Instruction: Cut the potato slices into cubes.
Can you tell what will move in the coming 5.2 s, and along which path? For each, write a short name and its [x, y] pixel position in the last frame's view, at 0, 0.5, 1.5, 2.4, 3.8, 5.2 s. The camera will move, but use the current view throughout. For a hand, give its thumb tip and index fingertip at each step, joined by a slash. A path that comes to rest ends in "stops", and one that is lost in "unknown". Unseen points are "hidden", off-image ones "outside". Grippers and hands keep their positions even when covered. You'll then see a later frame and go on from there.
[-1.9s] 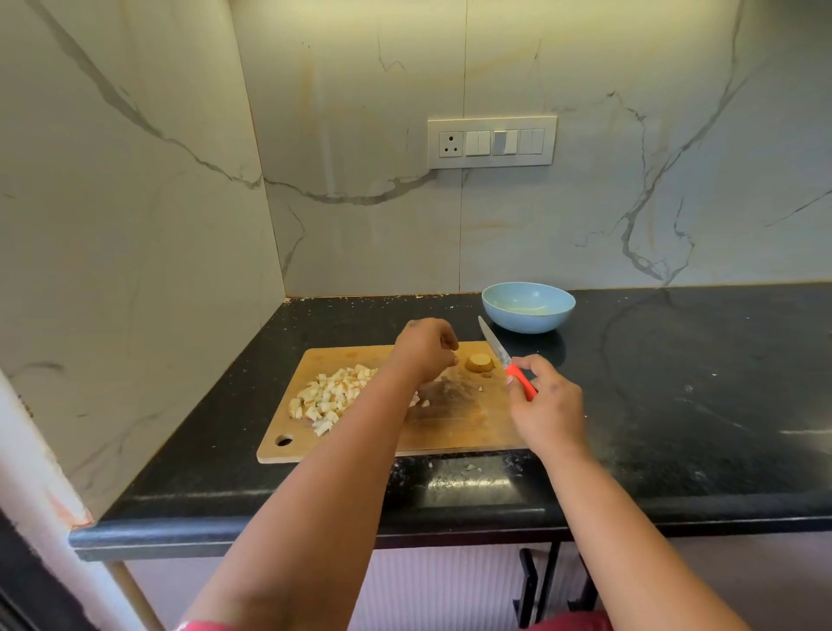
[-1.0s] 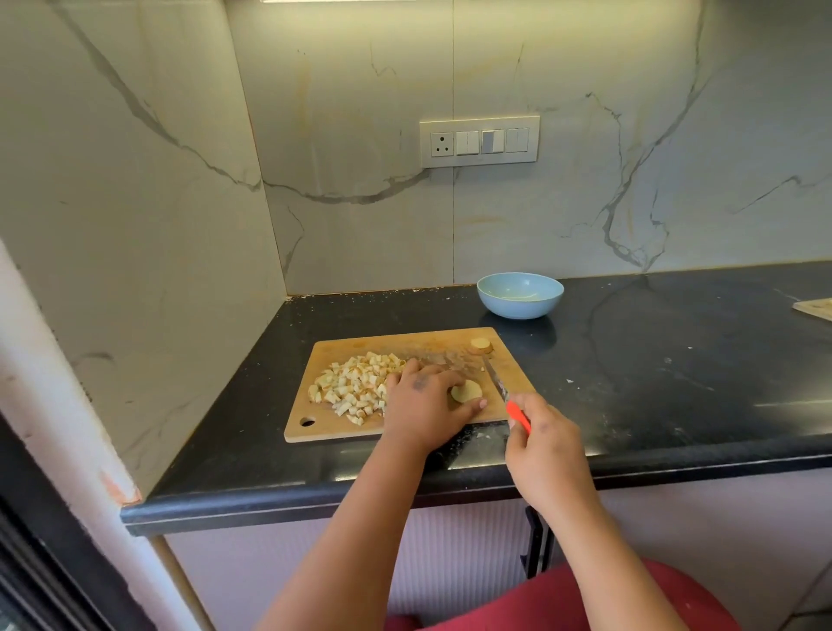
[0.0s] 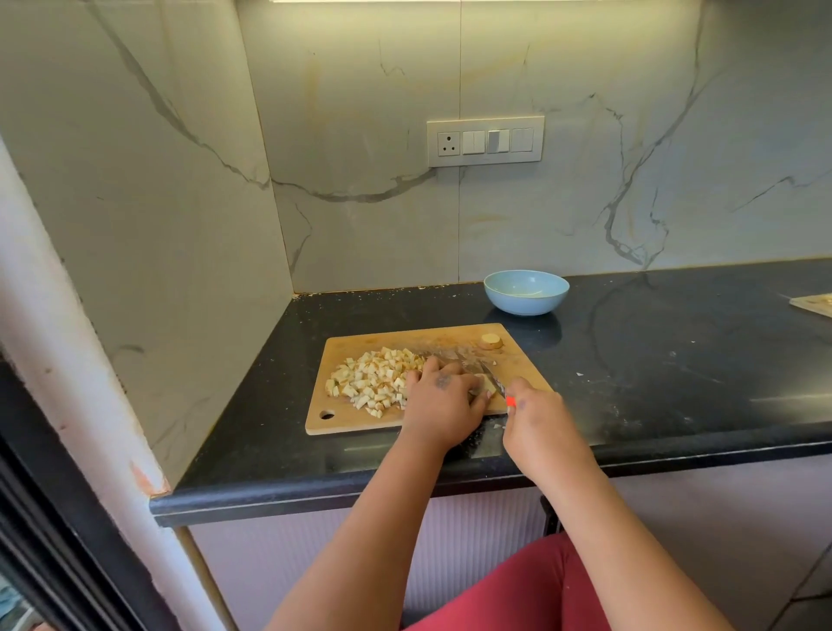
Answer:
red-handled knife: [504, 394] [502, 388] [503, 397] [523, 392] [513, 391] [491, 396]
left hand: [488, 386]/[478, 383] [486, 383]/[477, 386] [468, 388]/[475, 383] [466, 388]/[472, 385] [459, 388]/[466, 390] [455, 388]/[465, 397]
right hand: [518, 409]/[506, 392] [526, 398]/[518, 396] [520, 414]/[509, 408] [541, 402]/[529, 395] [526, 396]/[512, 392] [517, 415]/[497, 402]

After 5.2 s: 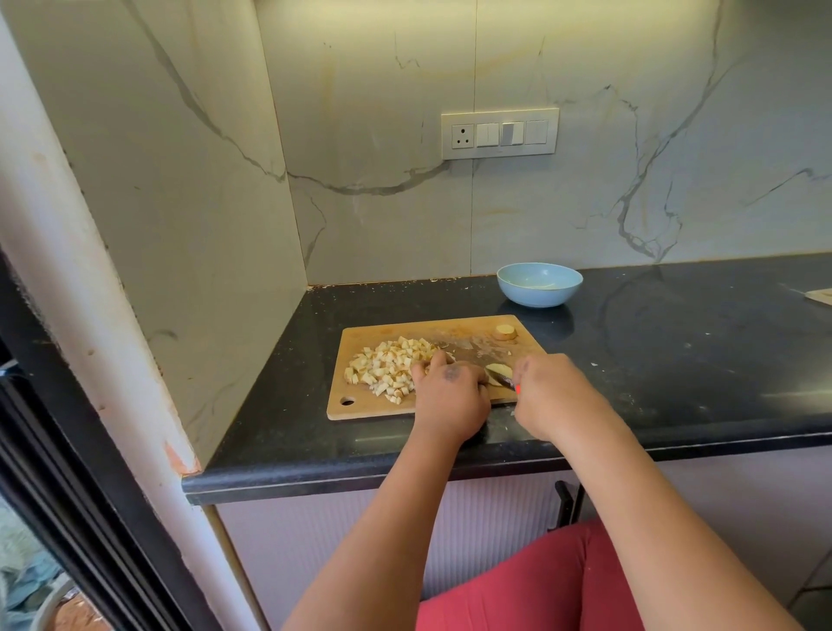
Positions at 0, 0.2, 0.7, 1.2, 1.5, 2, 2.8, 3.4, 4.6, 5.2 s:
red-handled knife: [510, 384] [530, 397] [568, 347] [564, 352] [563, 353] [576, 362] [538, 380] [531, 393] [522, 392] [507, 379]
left hand: [473, 377]/[482, 386] [474, 377]/[482, 378] [481, 377]/[483, 369] [509, 359]/[492, 359] [510, 374]/[501, 363] [504, 374]/[486, 383] [502, 376]/[501, 369] [501, 375]/[498, 373] [494, 373]/[487, 378] [494, 376]/[489, 379]
right hand: [536, 403]/[515, 390] [558, 402]/[540, 393] [570, 363]/[565, 352] [572, 362]/[565, 354] [569, 363]/[563, 356] [583, 384]/[577, 368] [548, 390]/[540, 385] [541, 405]/[533, 398] [532, 401]/[523, 394] [524, 389]/[511, 384]

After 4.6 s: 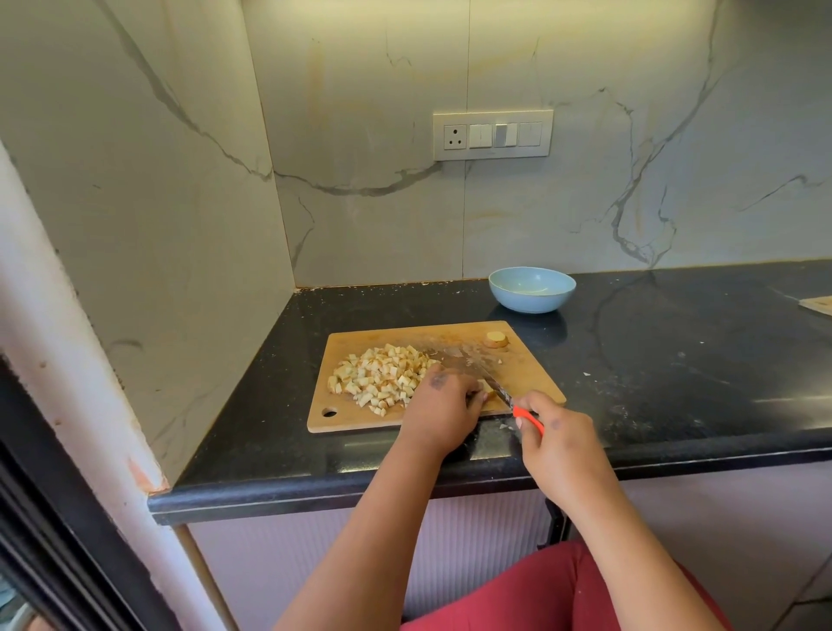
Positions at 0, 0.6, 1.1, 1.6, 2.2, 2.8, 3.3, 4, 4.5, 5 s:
red-handled knife: [511, 405] [496, 390] [504, 403] [500, 404] [499, 388] [507, 403] [514, 411] [511, 405] stops
left hand: [483, 384]/[476, 388] [483, 387]/[478, 390] [479, 387]/[471, 392] [478, 384]/[473, 388] [476, 385]/[475, 388] [485, 388]/[483, 385] [483, 391]/[482, 390] [483, 389]/[469, 397] [484, 388]/[466, 362] [482, 393]/[465, 379]
right hand: [522, 415]/[513, 407] [514, 401]/[500, 396] [515, 415]/[504, 408] [509, 413]/[498, 407] [509, 398]/[497, 387] [520, 412]/[507, 404] [526, 419]/[513, 413] [523, 415]/[510, 408] [509, 416]/[502, 412] [513, 415]/[506, 409]

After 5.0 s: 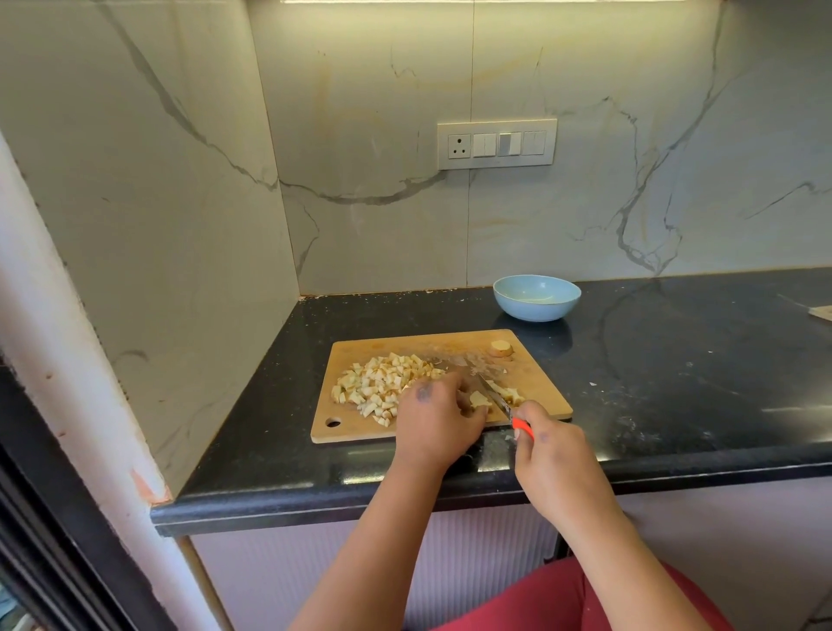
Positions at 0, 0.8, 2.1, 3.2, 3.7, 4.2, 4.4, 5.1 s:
red-handled knife: [511, 416] [505, 423] [537, 354] [537, 361] [543, 358] stops
left hand: [488, 404]/[470, 390] [478, 396]/[475, 395] [463, 399]/[458, 394] [465, 366]/[460, 364] [470, 365]/[475, 348] [448, 350]/[457, 342] [490, 368]/[510, 357] [509, 355]/[518, 345]
right hand: [519, 426]/[511, 421] [514, 438]/[503, 427] [542, 365]/[534, 358] [544, 373]/[541, 368] [553, 368]/[545, 361] [557, 367]/[549, 357] stops

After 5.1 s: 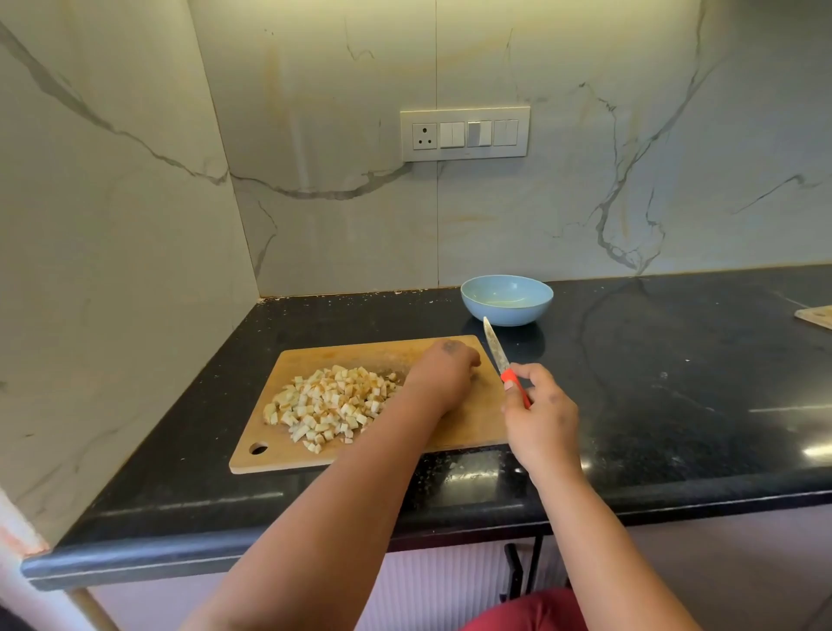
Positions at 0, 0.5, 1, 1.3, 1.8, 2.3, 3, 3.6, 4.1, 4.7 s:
red-handled knife: [506, 370] [506, 369] [506, 370] [495, 376] [466, 429] [506, 448] [497, 369] [505, 369] [498, 371] [512, 366]
left hand: [467, 367]/[478, 355] [459, 374]/[466, 369] [445, 391]/[451, 380] [433, 403]/[437, 388] [432, 405]/[423, 375] [429, 404]/[420, 379] [423, 392]/[427, 390] [478, 421]/[480, 414] [389, 362]/[397, 354] [407, 340]/[414, 336]
right hand: [512, 381]/[506, 368] [512, 378]/[506, 367] [513, 379]/[507, 367] [504, 391]/[496, 381] [473, 441]/[460, 430] [513, 455]/[509, 460] [503, 379]/[497, 367] [510, 379]/[505, 365] [504, 381]/[499, 366] [516, 374]/[513, 362]

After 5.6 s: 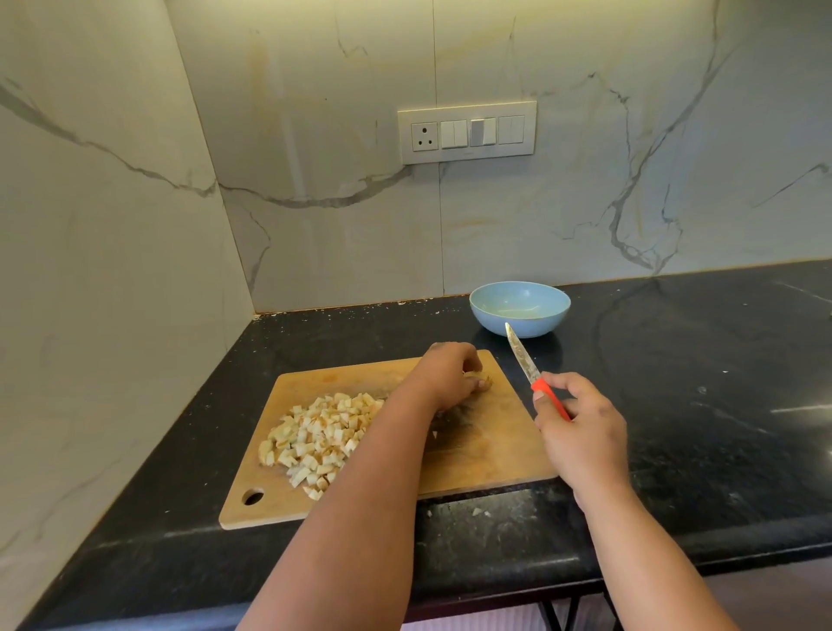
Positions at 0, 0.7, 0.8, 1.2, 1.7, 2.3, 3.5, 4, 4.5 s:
red-handled knife: [536, 380] [534, 384] [533, 386] [532, 385] [530, 385] [529, 390] [480, 461] [477, 466] [467, 463]
small round potato slice: [476, 377] [470, 379] hidden hidden hidden [461, 435] [449, 439] stops
left hand: [482, 375]/[478, 361] [472, 372]/[474, 362] [473, 373]/[473, 360] [474, 380]/[475, 358] [454, 373]/[461, 351] [458, 400]/[451, 403] [453, 432]/[445, 423] stops
right hand: [539, 390]/[538, 376] [537, 395]/[533, 381] [535, 395]/[531, 383] [534, 397]/[531, 382] [533, 395]/[529, 382] [534, 404]/[529, 389] [497, 473]/[482, 466] [491, 480]/[480, 470] [497, 475]/[479, 481]

